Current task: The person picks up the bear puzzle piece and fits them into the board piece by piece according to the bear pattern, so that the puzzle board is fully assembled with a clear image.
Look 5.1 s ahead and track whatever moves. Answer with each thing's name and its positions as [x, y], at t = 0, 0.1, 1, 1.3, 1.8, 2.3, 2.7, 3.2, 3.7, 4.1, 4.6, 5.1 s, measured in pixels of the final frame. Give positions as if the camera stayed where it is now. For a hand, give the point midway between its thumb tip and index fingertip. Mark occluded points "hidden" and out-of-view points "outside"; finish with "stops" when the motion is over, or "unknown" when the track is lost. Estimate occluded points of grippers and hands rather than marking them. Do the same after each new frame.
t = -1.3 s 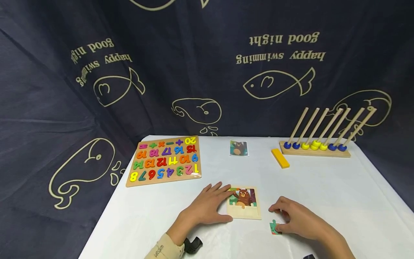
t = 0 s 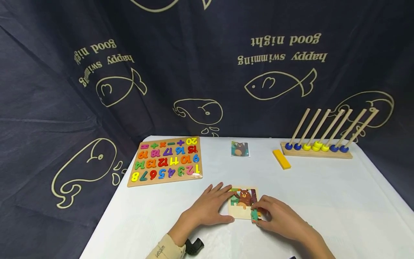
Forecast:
teal green corner puzzle piece: [256, 215] [253, 213] [237, 209] stops
right hand: [254, 218] [252, 216] [239, 210] [239, 211] [238, 211] [238, 211] [237, 209] [238, 210] [245, 209] [267, 207] [289, 217] [294, 232]

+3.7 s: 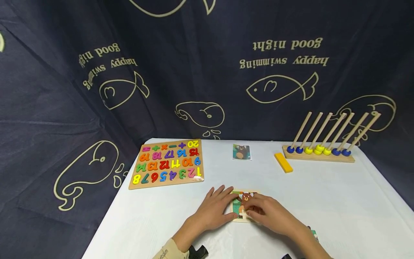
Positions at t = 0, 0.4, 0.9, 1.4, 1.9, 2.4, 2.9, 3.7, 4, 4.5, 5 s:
orange-brown bear-belly puzzle piece: hidden [297, 235] [297, 235] [296, 231] [283, 223] [272, 217] [258, 215] [245, 213] stops
right hand: [246, 212] [269, 210] [291, 221] [296, 236] [283, 228] [271, 221] [257, 218] [247, 217] [247, 217] [247, 216] [258, 209]

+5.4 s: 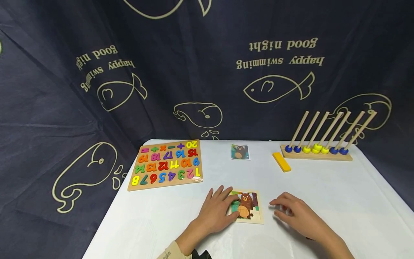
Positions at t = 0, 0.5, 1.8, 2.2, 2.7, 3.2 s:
green and brown corner puzzle piece: [310, 233] [310, 233] [298, 221] [281, 216] [266, 214] [256, 213]
right hand: [273, 211] [294, 216] [295, 223] [279, 219] [266, 217] [255, 216]

